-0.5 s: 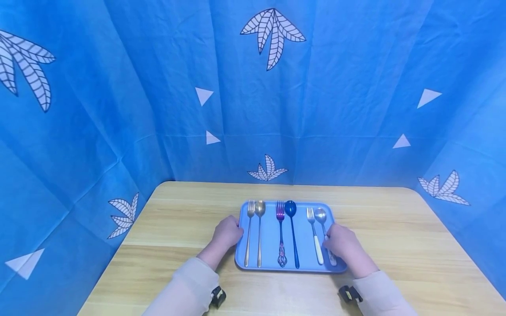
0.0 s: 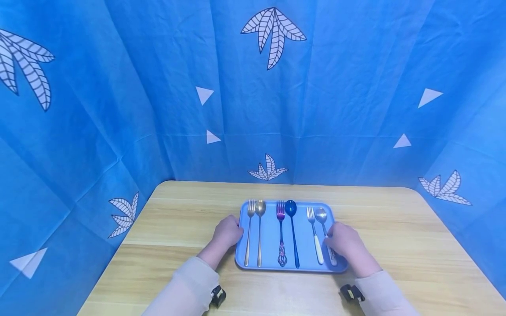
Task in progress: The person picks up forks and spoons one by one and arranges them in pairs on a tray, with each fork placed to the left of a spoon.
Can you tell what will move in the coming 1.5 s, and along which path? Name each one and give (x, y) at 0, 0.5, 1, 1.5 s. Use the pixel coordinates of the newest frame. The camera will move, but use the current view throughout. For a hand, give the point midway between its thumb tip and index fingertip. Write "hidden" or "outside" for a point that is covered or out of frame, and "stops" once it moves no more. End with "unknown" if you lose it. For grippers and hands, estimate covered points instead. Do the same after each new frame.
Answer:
right hand: (327, 242) (331, 235) (337, 235) (336, 237)

